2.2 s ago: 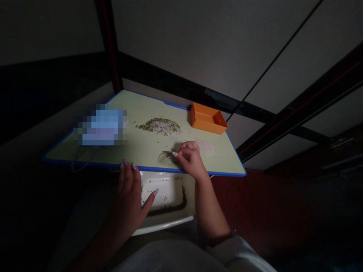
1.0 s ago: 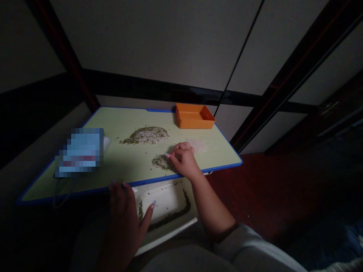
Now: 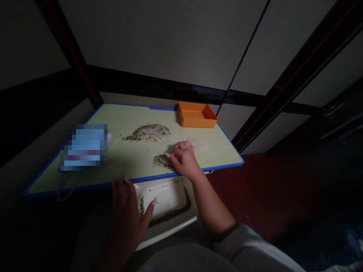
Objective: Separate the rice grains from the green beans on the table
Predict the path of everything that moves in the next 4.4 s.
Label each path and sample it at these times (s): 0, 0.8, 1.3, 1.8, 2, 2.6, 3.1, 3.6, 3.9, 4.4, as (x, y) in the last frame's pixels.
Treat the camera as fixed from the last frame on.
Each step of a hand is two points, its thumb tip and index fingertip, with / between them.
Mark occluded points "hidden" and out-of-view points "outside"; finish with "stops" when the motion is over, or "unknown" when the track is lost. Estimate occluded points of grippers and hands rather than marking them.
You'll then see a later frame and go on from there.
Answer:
clear plastic protractor: (162, 159) (155, 166) (154, 166) (153, 170) (153, 171) (153, 170) (169, 151) (162, 162) (164, 155) (164, 155)
right hand: (167, 155)/(171, 160) (157, 159)/(163, 161) (158, 161)/(163, 164) (157, 168)/(166, 170) (156, 170)/(166, 171) (156, 170)/(167, 173) (178, 147)/(180, 155) (165, 158)/(170, 159) (171, 152)/(173, 154) (170, 151)/(173, 155)

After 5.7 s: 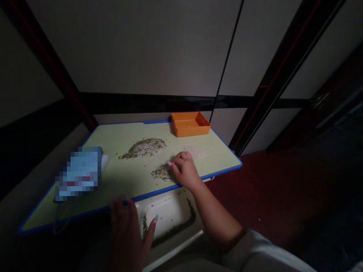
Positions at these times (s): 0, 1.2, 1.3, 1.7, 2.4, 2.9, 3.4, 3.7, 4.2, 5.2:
clear plastic protractor: (164, 169) (162, 171) (165, 167) (164, 172) (163, 175) (163, 173) (158, 180) (157, 180) (168, 165) (183, 168)
right hand: (170, 163)/(171, 169) (166, 166)/(170, 170) (170, 161)/(173, 168) (170, 165)/(173, 172) (169, 167)/(171, 173) (168, 167)/(171, 171) (160, 172)/(166, 172) (160, 173)/(165, 174) (177, 158)/(177, 164) (190, 162)/(192, 170)

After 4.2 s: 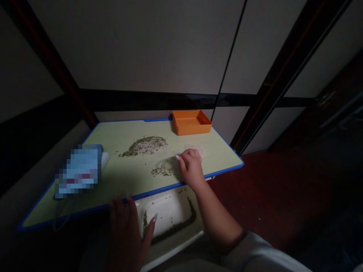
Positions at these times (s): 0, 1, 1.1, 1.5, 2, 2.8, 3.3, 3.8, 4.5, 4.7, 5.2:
clear plastic protractor: (168, 164) (183, 167) (183, 168) (181, 168) (178, 172) (175, 170) (166, 178) (164, 180) (177, 163) (177, 164) (178, 169)
right hand: (177, 157)/(178, 163) (190, 161)/(193, 169) (189, 162)/(192, 170) (186, 163)/(190, 170) (182, 166)/(186, 172) (179, 165)/(183, 172) (171, 170)/(175, 174) (168, 173)/(173, 176) (185, 160)/(186, 164) (186, 160)/(186, 166) (184, 165)/(185, 172)

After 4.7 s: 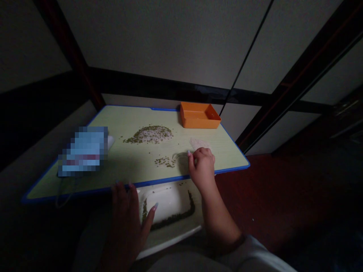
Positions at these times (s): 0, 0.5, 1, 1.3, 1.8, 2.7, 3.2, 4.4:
clear plastic protractor: (181, 157) (182, 162) (181, 163) (182, 163) (184, 161) (187, 161) (185, 162) (187, 155)
right hand: (191, 154)/(190, 159) (189, 159)/(189, 165) (190, 160)/(190, 166) (190, 160)/(192, 165) (192, 159)/(194, 164) (195, 159)/(197, 164) (193, 159)/(194, 164) (195, 153)/(196, 157)

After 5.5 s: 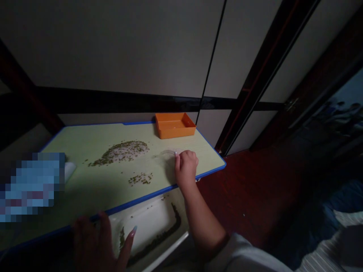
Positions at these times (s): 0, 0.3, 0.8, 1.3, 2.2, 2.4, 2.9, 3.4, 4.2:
clear plastic protractor: (167, 156) (164, 158) (159, 179) (175, 203) (176, 203) (175, 204) (177, 202) (181, 203) (188, 208)
white plastic tub: (148, 228) (148, 228) (148, 228) (148, 228) (148, 228) (148, 228) (153, 234) (156, 233) (161, 233)
left hand: (128, 230)/(103, 212) (128, 230)/(105, 212) (117, 239)/(113, 211) (125, 233)/(115, 208) (133, 232)/(117, 209) (135, 231)/(119, 208) (135, 231)/(121, 207) (137, 231)/(123, 206) (141, 230)/(126, 205)
right hand: (177, 155)/(176, 159) (174, 157)/(171, 166) (170, 174)/(170, 183) (185, 198)/(185, 207) (185, 198)/(183, 205) (184, 200)/(183, 207) (184, 201)/(185, 202) (188, 203)/(190, 203) (194, 208)/(194, 210)

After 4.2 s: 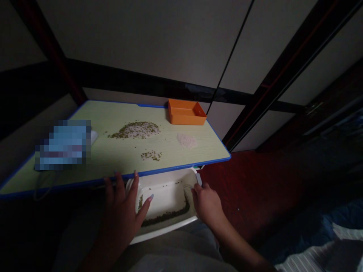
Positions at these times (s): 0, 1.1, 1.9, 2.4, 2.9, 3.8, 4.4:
clear plastic protractor: (188, 189) (167, 125) (150, 146) (124, 166) (124, 166) (163, 136) (162, 145)
left hand: (147, 197)/(137, 174) (140, 200)/(139, 176) (149, 197)/(136, 176) (125, 201)/(126, 179) (70, 153)/(54, 134) (144, 187)/(132, 168) (144, 188)/(134, 168)
right hand: (194, 190)/(194, 192) (178, 125)/(174, 137) (162, 145)/(159, 151) (139, 160)/(135, 165) (138, 161)/(135, 166) (175, 136)/(173, 142) (170, 141)/(170, 145)

